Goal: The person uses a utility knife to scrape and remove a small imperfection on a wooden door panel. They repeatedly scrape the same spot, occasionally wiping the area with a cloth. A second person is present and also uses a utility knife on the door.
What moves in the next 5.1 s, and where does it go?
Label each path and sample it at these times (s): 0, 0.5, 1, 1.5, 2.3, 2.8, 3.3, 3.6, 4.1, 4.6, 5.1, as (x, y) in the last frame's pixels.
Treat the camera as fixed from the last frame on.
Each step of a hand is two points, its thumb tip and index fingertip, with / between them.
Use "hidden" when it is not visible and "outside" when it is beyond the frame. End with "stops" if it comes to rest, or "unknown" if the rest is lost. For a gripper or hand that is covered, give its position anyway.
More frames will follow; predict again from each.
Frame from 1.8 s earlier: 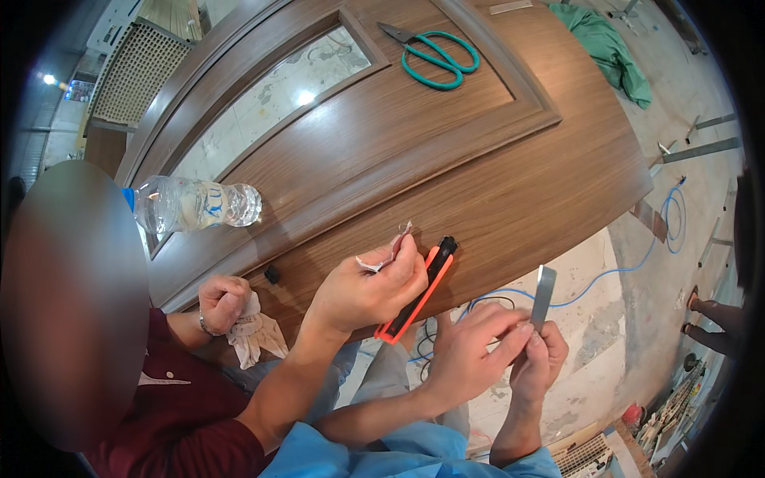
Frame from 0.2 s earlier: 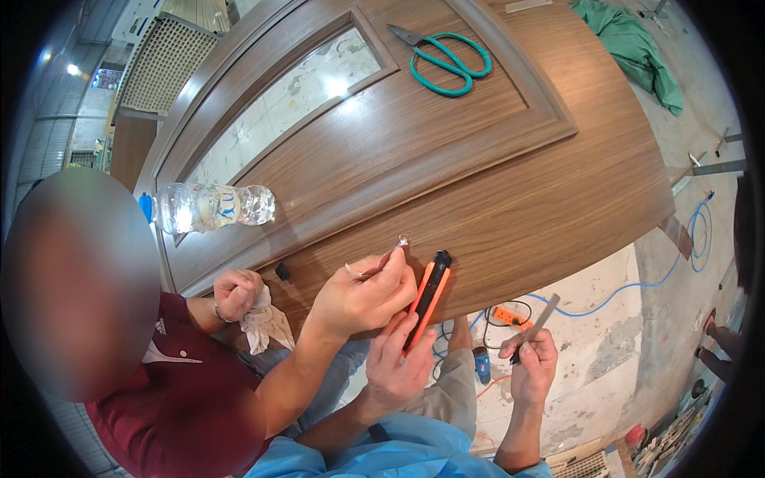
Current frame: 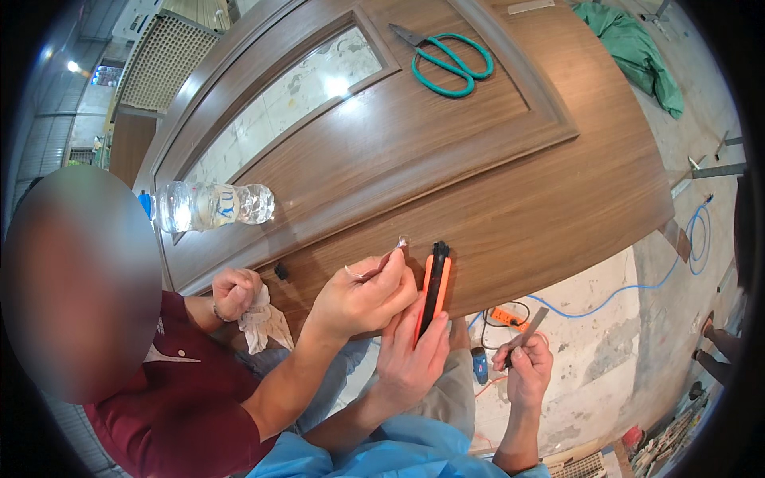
orange and black utility knife: (432, 296) (497, 304) (557, 235) (565, 235) (567, 229) (567, 225) (558, 219) (559, 221) (573, 243) (555, 243) (545, 237)
steel snap-off blade: (532, 330) (550, 333) (574, 345) (541, 341) (546, 332) (546, 327) (545, 325) (542, 322) (554, 299) (545, 292) (540, 276)
left hand: (439, 332)/(444, 311) (491, 325)/(487, 275) (575, 201)/(582, 224) (568, 177)/(591, 217) (569, 172)/(592, 210) (573, 171)/(592, 213) (562, 164)/(585, 206) (561, 165)/(584, 206) (575, 197)/(593, 235) (557, 191)/(579, 230) (546, 192)/(571, 228)
right hand: (519, 350)/(513, 345) (536, 354)/(529, 348) (554, 369)/(546, 364) (537, 374)/(530, 370) (545, 367)/(538, 364) (546, 360)/(537, 357) (548, 356)/(538, 356) (543, 356)/(534, 354) (551, 337)/(540, 333) (537, 349)/(563, 297) (534, 346)/(563, 302)

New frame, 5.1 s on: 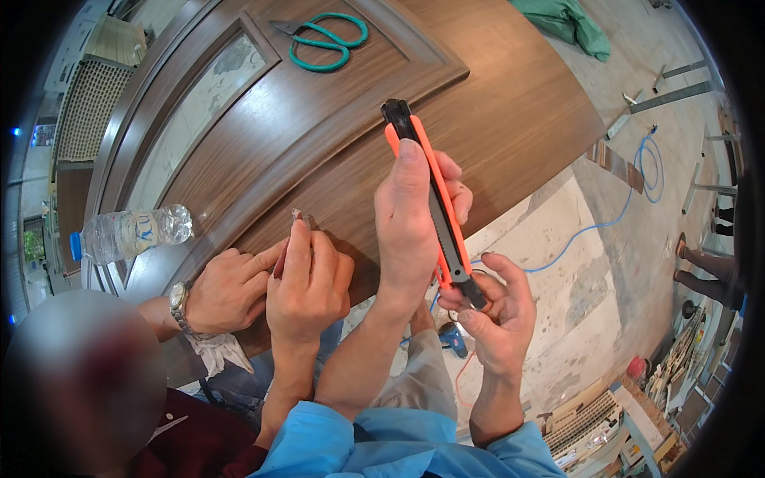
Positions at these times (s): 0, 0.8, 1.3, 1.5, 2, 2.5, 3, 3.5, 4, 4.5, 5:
orange and black utility knife: (428, 191) (423, 191) (425, 190) (417, 190) (395, 181) (383, 176) (365, 177) (350, 181) (330, 187) (183, 462) outside
steel snap-off blade: (446, 235) (445, 232) (448, 231) (446, 228) (429, 228) (425, 226) (413, 228) (393, 227) (387, 232) (285, 435) outside
left hand: (400, 142)/(457, 175) (378, 143)/(437, 168) (412, 137)/(443, 167) (403, 136)/(431, 161) (379, 128)/(414, 157) (372, 123)/(408, 153) (353, 125)/(389, 151) (328, 132)/(370, 154) (315, 137)/(359, 166) (114, 437)/(186, 436) unknown
right hand: (459, 309)/(482, 257) (457, 304)/(487, 290) (463, 305)/(496, 290) (468, 299)/(497, 281) (474, 291)/(475, 265) (465, 299)/(471, 278) (445, 285)/(448, 251) (429, 283)/(440, 275) (422, 285)/(433, 275) outside/(387, 468) outside

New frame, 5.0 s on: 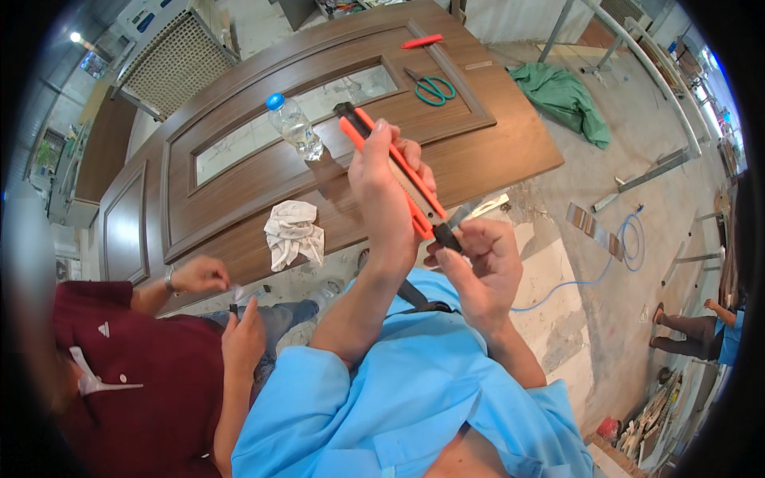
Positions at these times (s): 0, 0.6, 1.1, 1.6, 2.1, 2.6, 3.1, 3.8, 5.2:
orange and black utility knife: (392, 170) (421, 161) (428, 148) (413, 146) (348, 130) (421, 149) (492, 105) (527, 83) (414, 116)
steel snap-off blade: (414, 194) (436, 190) (438, 179) (426, 193) (438, 215) (457, 159) (532, 139) (560, 131) (448, 136)
left hand: (377, 122)/(396, 142) (415, 113)/(432, 130) (418, 103)/(439, 120) (409, 106)/(426, 118) (341, 94)/(356, 104) (450, 134)/(436, 136) (522, 89)/(509, 91) (562, 96)/(553, 100) (442, 111)/(435, 115)
right hand: (447, 248)/(457, 235) (448, 249)/(462, 239) (458, 256)/(469, 244) (465, 227)/(450, 227) (458, 240)/(451, 246) (478, 197)/(475, 193) (575, 228)/(581, 213) (544, 201)/(554, 182) (464, 174)/(457, 175)

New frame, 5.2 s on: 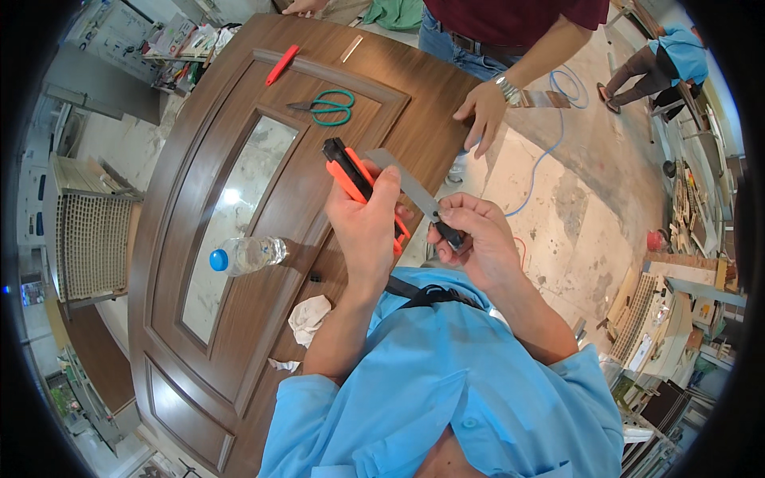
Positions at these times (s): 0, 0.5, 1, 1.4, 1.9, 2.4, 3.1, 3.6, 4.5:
orange and black utility knife: (365, 191) (319, 201) (305, 190) (299, 193) (320, 202) (333, 213) (376, 244) (431, 273) (444, 231)
steel snap-off blade: (409, 185) (396, 199) (384, 234) (380, 234) (350, 218) (346, 217) (339, 189) (406, 242) (405, 204)
left hand: (388, 167)/(382, 173) (295, 166)/(322, 169) (258, 165)/(292, 161) (252, 166)/(290, 162) (275, 173)/(318, 171) (288, 182)/(329, 182) (331, 224)/(389, 227) (342, 270)/(343, 267) (380, 237)/(378, 219)
right hand: (447, 210)/(440, 213) (431, 224)/(425, 227) (422, 252)/(418, 254) (414, 248)/(409, 252) (387, 239)/(382, 237) (389, 263)/(394, 239) (383, 256)/(384, 265) (434, 273)/(435, 286) (442, 226)/(462, 249)

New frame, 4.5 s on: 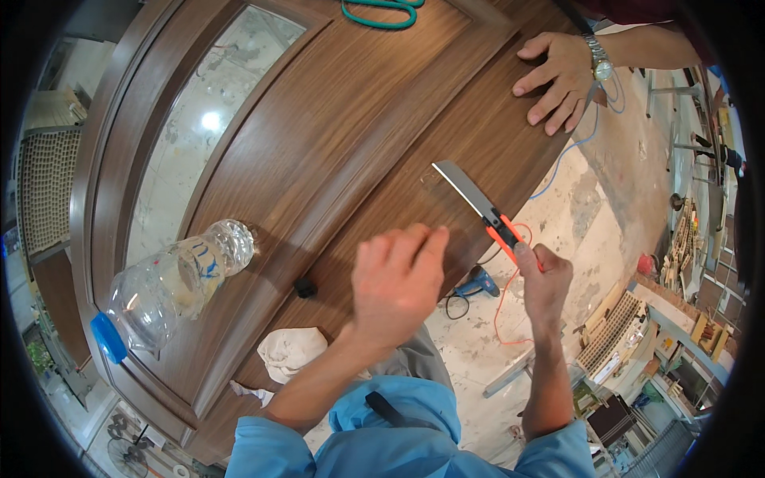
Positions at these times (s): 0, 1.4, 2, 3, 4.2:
orange and black utility knife: (514, 245) (537, 222) (527, 222) stops
steel snap-off blade: (463, 188) (455, 186) (449, 182) stops
left hand: (432, 250)/(440, 222) (505, 248)/(483, 206) (500, 244)/(475, 205) stops
right hand: (517, 241)/(532, 277) (532, 223)/(569, 246) (526, 227)/(563, 251) stops

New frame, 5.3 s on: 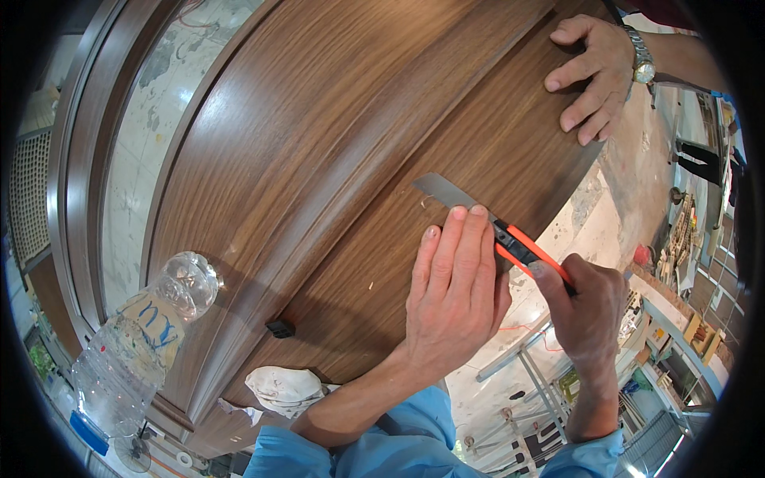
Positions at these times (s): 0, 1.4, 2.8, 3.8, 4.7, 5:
orange and black utility knife: (533, 258) (516, 281) (492, 300) (495, 300) (551, 327) (571, 329)
steel snap-off blade: (448, 194) (448, 196) (449, 197) (458, 198) (590, 268) (627, 291)
left hand: (498, 274)/(480, 225) (481, 269)/(476, 235) (457, 279)/(463, 243) (442, 283)/(457, 243) (475, 276)/(447, 218) (472, 316)/(463, 250)
right hand: (533, 265)/(570, 300) (510, 298)/(529, 303) (480, 325)/(498, 326) (487, 316)/(499, 318) (563, 335)/(542, 321) (579, 336)/(556, 314)

